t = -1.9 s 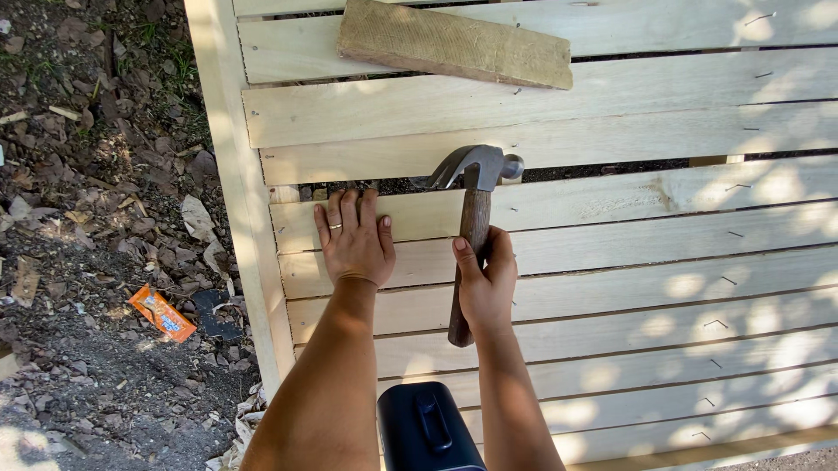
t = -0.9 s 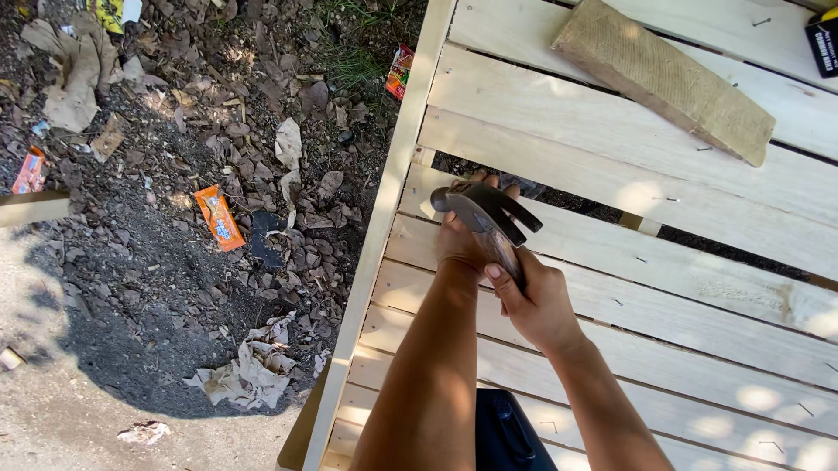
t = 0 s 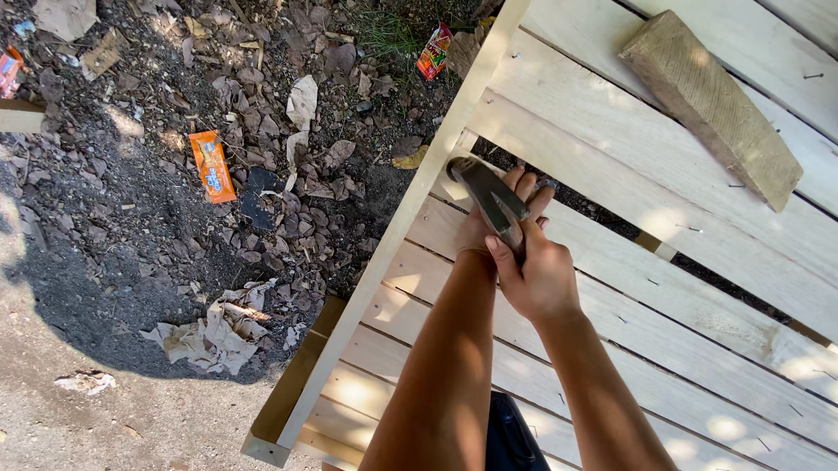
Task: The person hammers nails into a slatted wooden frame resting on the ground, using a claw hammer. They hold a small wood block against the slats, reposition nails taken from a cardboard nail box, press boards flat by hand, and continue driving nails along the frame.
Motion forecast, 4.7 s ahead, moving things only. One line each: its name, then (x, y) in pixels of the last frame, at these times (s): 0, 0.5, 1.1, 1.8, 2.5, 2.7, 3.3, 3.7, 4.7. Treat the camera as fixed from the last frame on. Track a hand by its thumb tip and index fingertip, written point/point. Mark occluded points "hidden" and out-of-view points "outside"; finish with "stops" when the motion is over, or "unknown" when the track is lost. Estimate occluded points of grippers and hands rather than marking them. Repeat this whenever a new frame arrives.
claw hammer with wooden handle: (499, 216) (554, 217) (478, 229) (475, 223) (589, 256) (674, 295) (705, 310) stops
pale wooden slat: (648, 212) (648, 212) (648, 212) (648, 212) (648, 212) (648, 212) (634, 222) (629, 227) (624, 232)
pale wooden slat: (672, 167) (672, 167) (672, 167) (672, 167) (672, 167) (672, 167) (672, 167) (672, 167) (651, 187)
left hand: (542, 219)/(548, 184) (541, 222)/(546, 180) (452, 267)/(444, 249) (451, 261)/(450, 246) (438, 262)/(445, 242) (439, 258)/(459, 233) (478, 163)/(489, 118) (478, 172)/(490, 134) (487, 173)/(488, 139)
right hand: (495, 244)/(513, 232) (539, 234)/(531, 248) (479, 241)/(469, 256) (470, 238)/(489, 248) (565, 273)/(591, 285) (633, 299)/(667, 317) (518, 179)/(552, 150) (516, 187)/(546, 163) (503, 194)/(542, 171)

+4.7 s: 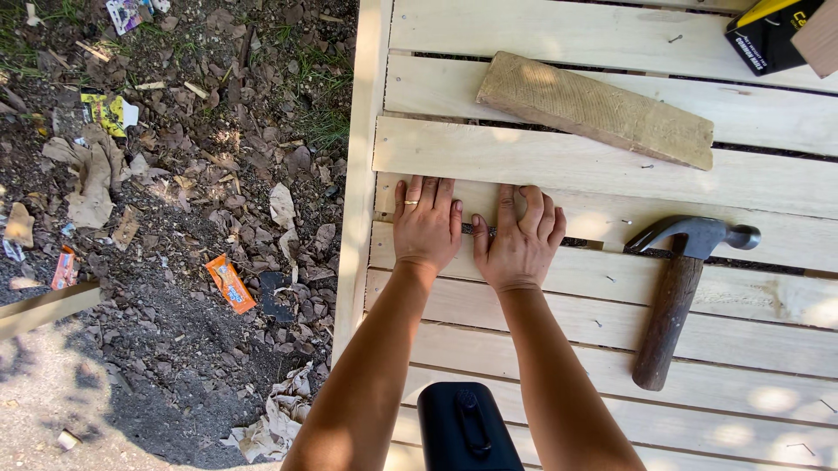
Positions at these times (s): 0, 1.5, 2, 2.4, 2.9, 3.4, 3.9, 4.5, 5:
pale wooden slat: (602, 218) (601, 229) (600, 228) (598, 222) (596, 220) (610, 223) (610, 226) stops
left hand: (458, 204)/(448, 174) (463, 217)/(456, 190) (462, 219)/(456, 186) (474, 209)/(466, 179) (475, 206)/(470, 175) (469, 205)/(463, 174) (458, 208)/(452, 182) (443, 213)/(438, 185) (444, 212)/(439, 183)
right hand: (478, 218)/(508, 185) (486, 199)/(495, 196) (478, 229)/(503, 189) (482, 216)/(506, 182) (486, 213)/(509, 179) (482, 215)/(503, 183) (472, 219)/(493, 187) (459, 219)/(479, 185) (459, 221)/(478, 188)

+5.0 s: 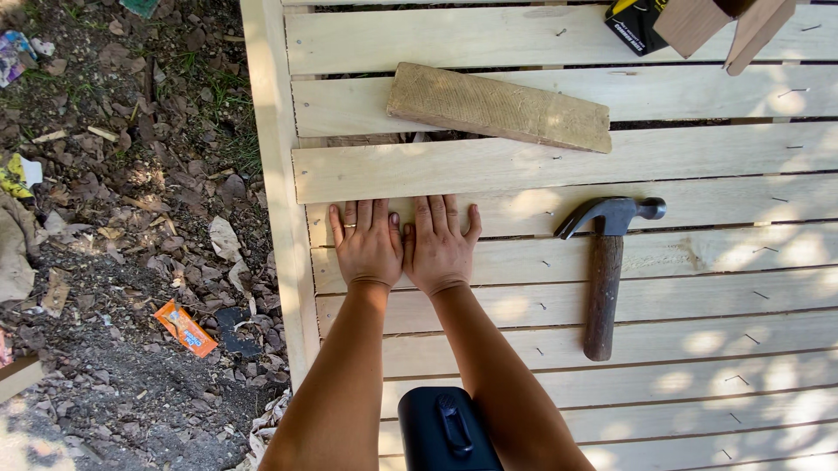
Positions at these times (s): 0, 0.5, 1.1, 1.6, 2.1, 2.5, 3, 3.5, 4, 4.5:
claw hammer with wooden handle: (606, 264) (606, 264) (606, 264) (607, 250) (371, 265) (369, 242) (387, 249) (391, 243) (379, 240) (396, 243)
left hand: (392, 217)/(382, 188) (406, 216)/(396, 190) (399, 215)/(391, 193) (408, 213)/(396, 190) (423, 207)/(413, 177) (428, 204)/(421, 171) (436, 202)/(425, 174) (447, 209)/(432, 176) (440, 201)/(430, 171) (447, 207)/(437, 170)
right hand: (407, 223)/(420, 187) (422, 223)/(434, 189) (481, 218)/(480, 202) (590, 246)/(611, 262) (385, 270)/(397, 241) (392, 255)/(404, 225) (397, 254)/(403, 242) (406, 247)/(407, 236) (404, 254)/(413, 227) (399, 248)/(407, 240)

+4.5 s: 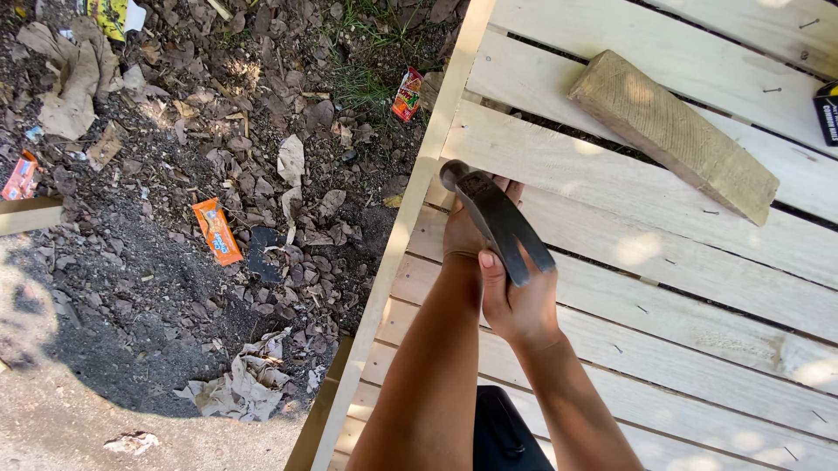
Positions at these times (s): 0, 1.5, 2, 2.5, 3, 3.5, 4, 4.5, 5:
claw hammer with wooden handle: (500, 232) (509, 231) (628, 352) (628, 352) (628, 352) (628, 352) (623, 310) (512, 225) (492, 219)
pale wooden slat: (638, 251) (639, 252) (639, 252) (664, 260) (667, 255) (647, 244) stops
left hand: (512, 216)/(518, 176) (516, 209)/(522, 174) (502, 208)/(504, 179) (502, 210)/(507, 176) (497, 211)/(507, 181) (470, 250)/(476, 209) (450, 258)/(451, 219) (451, 271)/(447, 231) (457, 265)/(456, 227)
right hand: (478, 238)/(484, 233) (505, 250)/(505, 246) (597, 280)/(666, 261) (539, 202)/(550, 135) (536, 193)/(547, 128) (540, 199)/(567, 162) (602, 332)/(628, 336) (496, 256)/(511, 242) (492, 246)/(505, 253)

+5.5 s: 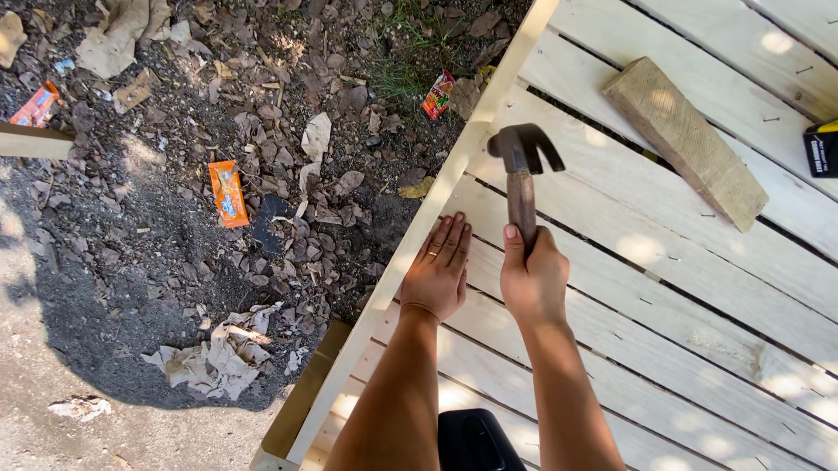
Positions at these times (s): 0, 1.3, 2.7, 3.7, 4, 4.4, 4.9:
claw hammer with wooden handle: (522, 196) (635, 264) stops
small wood block: (685, 143) (685, 143) (685, 143) (685, 143) (685, 143) (667, 148) (676, 145)
pale wooden slat: (666, 201) (666, 201) (666, 201) (666, 201) (705, 228) (689, 219) (677, 212)
left hand: (460, 262)/(466, 222) (435, 286)/(457, 244) (406, 221)/(454, 185) (443, 239)/(473, 210) (469, 198)/(489, 176) (509, 162)/(524, 128) (528, 153)/(537, 121)
right hand: (507, 226)/(514, 248) (499, 255)/(523, 234) (495, 179)/(528, 168) (510, 195)/(541, 180) (521, 165)/(552, 151) (528, 137)/(553, 120) (526, 154)/(546, 122)

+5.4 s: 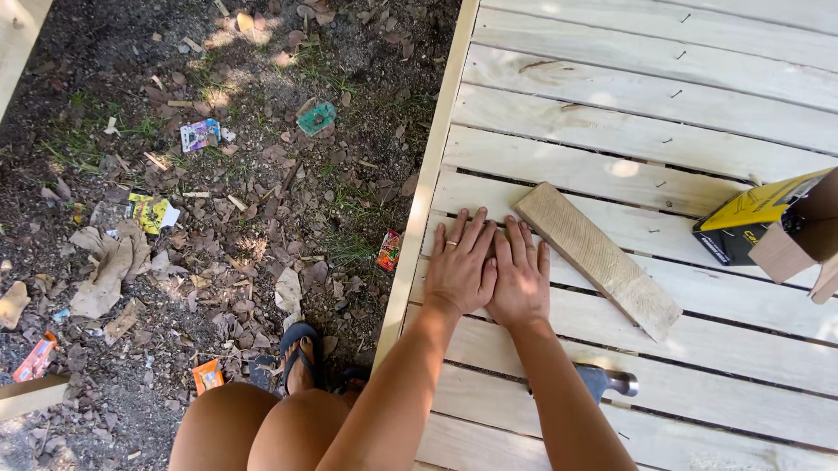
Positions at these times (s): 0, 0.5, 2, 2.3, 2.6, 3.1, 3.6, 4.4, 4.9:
claw hammer with wooden handle: (596, 390) (596, 390) (596, 390) (596, 390) (596, 390) (576, 418) (541, 255) (603, 192) (603, 192)
pale wooden slat: (625, 326) (621, 323) (639, 335) (642, 337) (640, 335) (640, 336) (638, 342) (626, 329) (621, 329)
left hand: (490, 263)/(490, 224) (489, 262)/(487, 226) (482, 269)/(471, 231) (463, 281)/(452, 244) (475, 282)/(458, 243) (475, 282)/(462, 241) (477, 283)/(466, 240) (484, 285)/(472, 242) (492, 267)/(480, 233)
right hand: (488, 266)/(498, 228) (487, 263)/(498, 229) (478, 267)/(487, 231) (476, 262)/(481, 233) (488, 260)/(486, 231) (542, 410)/(588, 413) (522, 260)/(543, 236) (512, 254)/(525, 228) (500, 264)/(514, 234)

